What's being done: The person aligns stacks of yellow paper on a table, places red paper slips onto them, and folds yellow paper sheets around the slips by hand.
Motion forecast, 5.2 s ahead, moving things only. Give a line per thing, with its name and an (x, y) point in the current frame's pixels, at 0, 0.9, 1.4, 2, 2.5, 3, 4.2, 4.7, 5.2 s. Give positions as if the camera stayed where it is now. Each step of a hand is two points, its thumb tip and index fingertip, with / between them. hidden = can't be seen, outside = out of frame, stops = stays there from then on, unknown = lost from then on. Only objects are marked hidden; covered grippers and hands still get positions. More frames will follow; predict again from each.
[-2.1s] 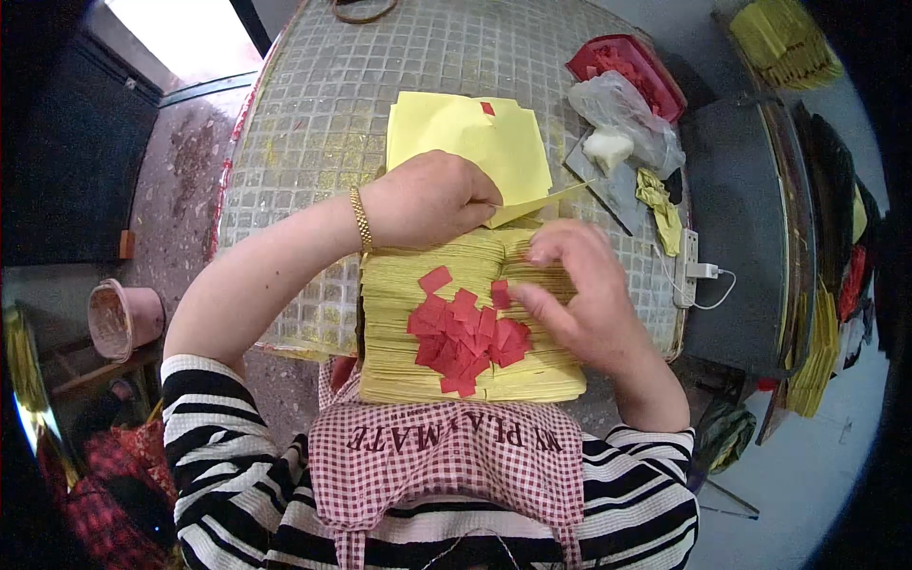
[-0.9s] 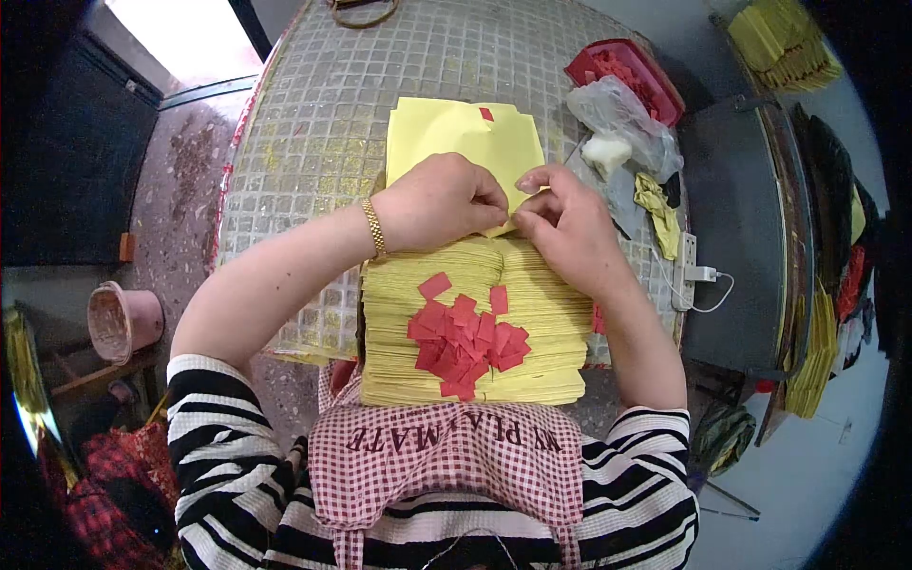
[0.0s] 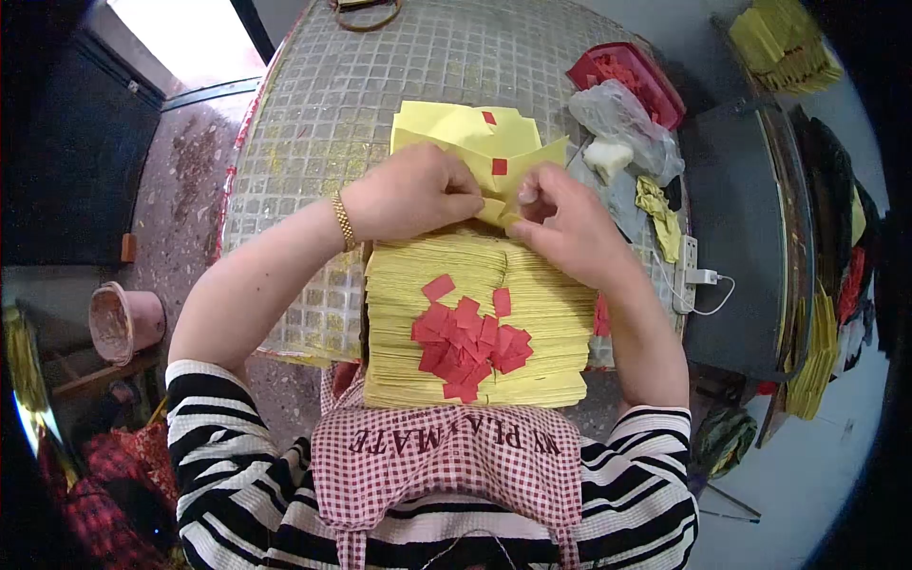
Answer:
folded yellow paper sheet: (493, 214) (517, 228) (496, 221) (515, 222) (505, 191) (497, 181) stops
folded yellow paper sheet: hidden hidden hidden hidden hidden (489, 217) (510, 207) (504, 215) (506, 218)
small red paper slip: (502, 301) (510, 274) (501, 210) (503, 222) (498, 190) (493, 156) stops
small red paper slip: hidden hidden hidden hidden hidden hidden (536, 231) (488, 204) hidden
left hand: (468, 215)/(457, 212) (480, 223)/(474, 224) (491, 210)/(480, 212) (498, 214)/(489, 222) (502, 163)/(486, 146) (461, 207)/(445, 214) (480, 203)/(476, 205) (479, 222)/(466, 218) (487, 220)/(473, 228)
right hand: (522, 221)/(522, 203) (530, 299)/(531, 290) (520, 232)/(515, 215) (542, 228)/(534, 200) (531, 261)/(527, 251) (525, 233)/(525, 217) (550, 251)/(542, 224) (519, 232)/(508, 196) (527, 226)/(520, 190)

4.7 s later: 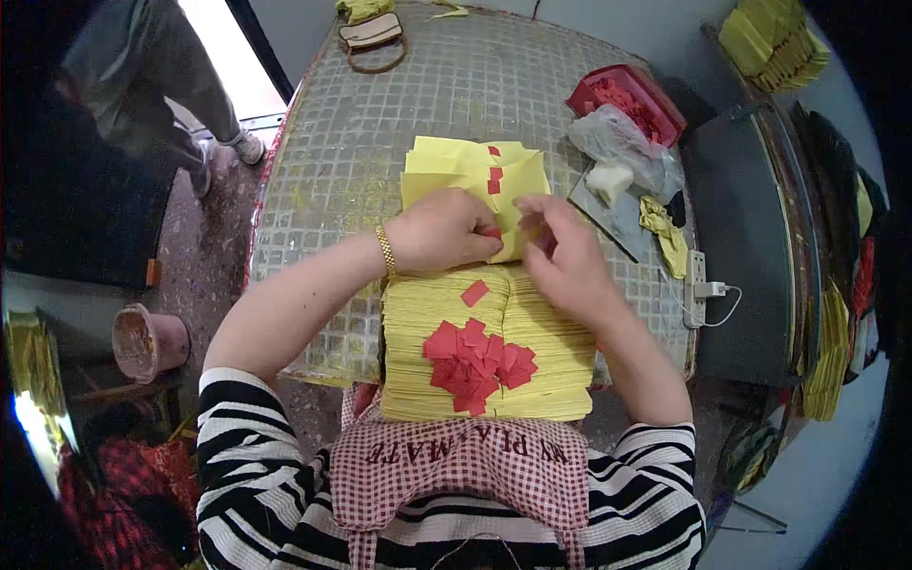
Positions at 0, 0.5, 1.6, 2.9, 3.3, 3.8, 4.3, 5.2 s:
folded yellow paper sheet: (506, 242) (508, 246) (463, 208) (438, 202) (474, 203) (481, 207) (479, 208) (474, 205)
small red paper slip: (492, 234) hidden (496, 189) stops
left hand: (484, 250)/(472, 247) (491, 248)/(479, 256) (406, 202)/(407, 218) (394, 215)/(396, 201) (397, 216)/(395, 200) (395, 218)/(390, 200) (397, 221)/(392, 201) (398, 214)/(388, 194)
right hand: (520, 257)/(509, 225) (527, 252)/(520, 219) (553, 303)/(559, 265) stops

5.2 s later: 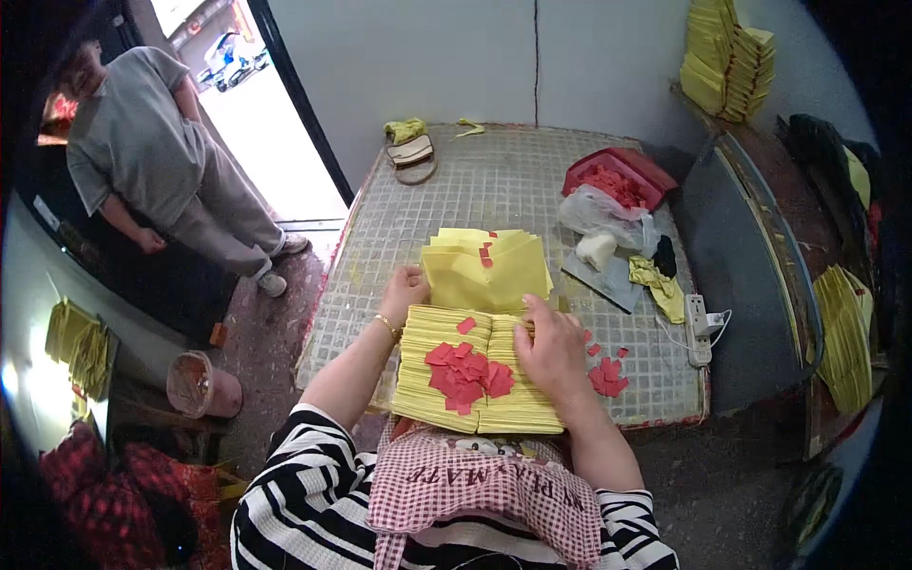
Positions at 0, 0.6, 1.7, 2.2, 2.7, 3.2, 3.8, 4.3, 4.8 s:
left hand: (425, 284)/(420, 272) (538, 86)/(538, 48) (436, 262)/(445, 227) (452, 247)/(458, 240) (451, 237)/(452, 234) (182, 241)/(176, 179) (125, 207)/(127, 151) (129, 201)/(137, 141) (135, 197)/(148, 136)

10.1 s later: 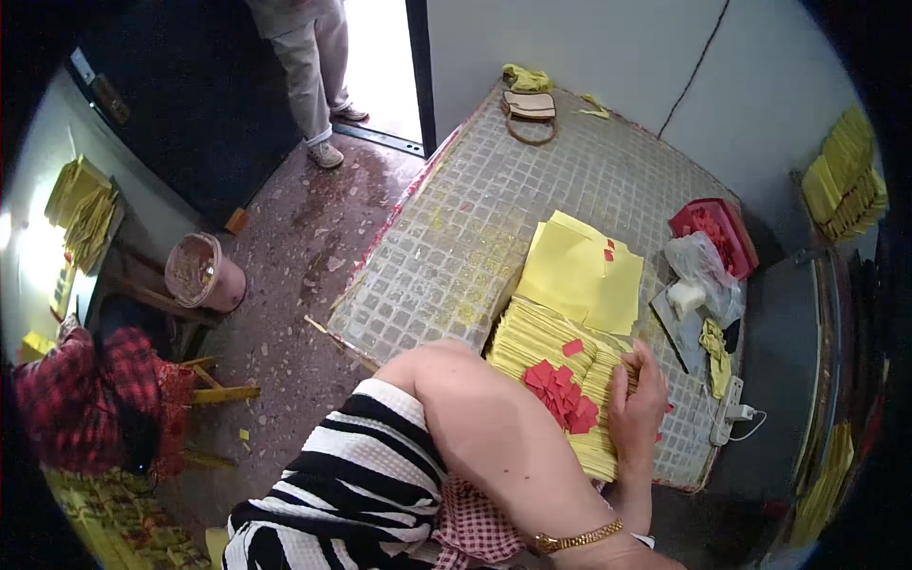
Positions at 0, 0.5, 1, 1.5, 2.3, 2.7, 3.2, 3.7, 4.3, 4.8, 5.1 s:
right hand: (619, 374)/(635, 344) (619, 374)/(635, 346) (620, 374)/(636, 345) (621, 373)/(638, 344) (626, 365)/(641, 336) (621, 346)/(616, 338) (615, 327)/(617, 324) (622, 336)/(622, 316) (629, 349)/(628, 320) (615, 380)/(613, 355) (591, 379)/(591, 353)

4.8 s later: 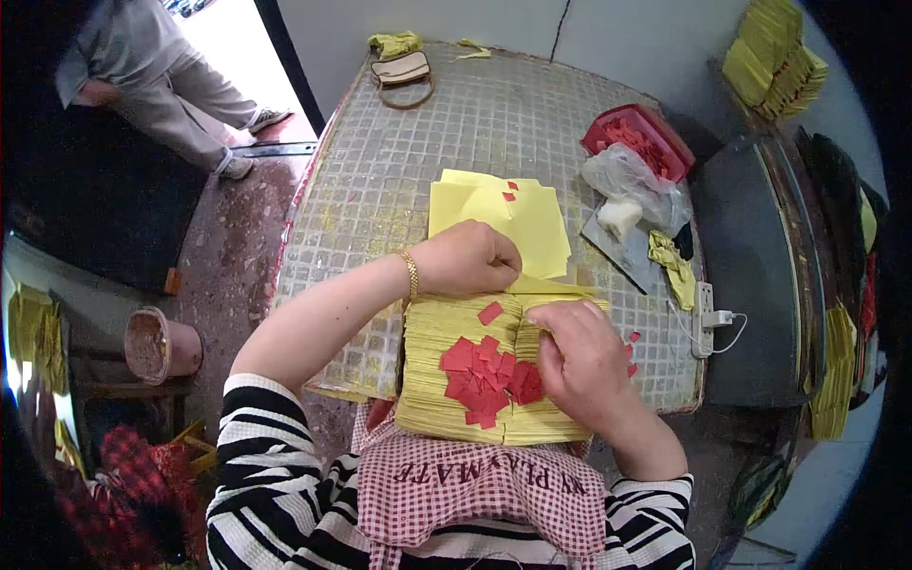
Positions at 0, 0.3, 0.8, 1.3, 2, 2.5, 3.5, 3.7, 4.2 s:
folded yellow paper sheet: (532, 286) (526, 284) (524, 285) (517, 271) (531, 276) (529, 277) (518, 249) stops
folded yellow paper sheet: hidden hidden hidden hidden hidden hidden (508, 275) (506, 280) (526, 277)
small red paper slip: (490, 312) (490, 312) (512, 291) (534, 270) (519, 273) (519, 262) (520, 235) stops
left hand: (504, 277)/(506, 278) (501, 278)/(503, 281) (503, 274)/(500, 278) (503, 262)/(501, 264) (510, 281)/(503, 278) (515, 275)/(509, 277) (493, 267)/(490, 258) (488, 269)/(488, 264) (502, 276)/(494, 271)
right hand: (545, 342)/(531, 317) (518, 347)/(507, 321) (544, 344)/(545, 323) (547, 302)/(546, 280) (543, 281)/(541, 252) (547, 280)/(542, 257) (541, 278)/(540, 268) (544, 286)/(540, 265) (552, 284)/(548, 260)

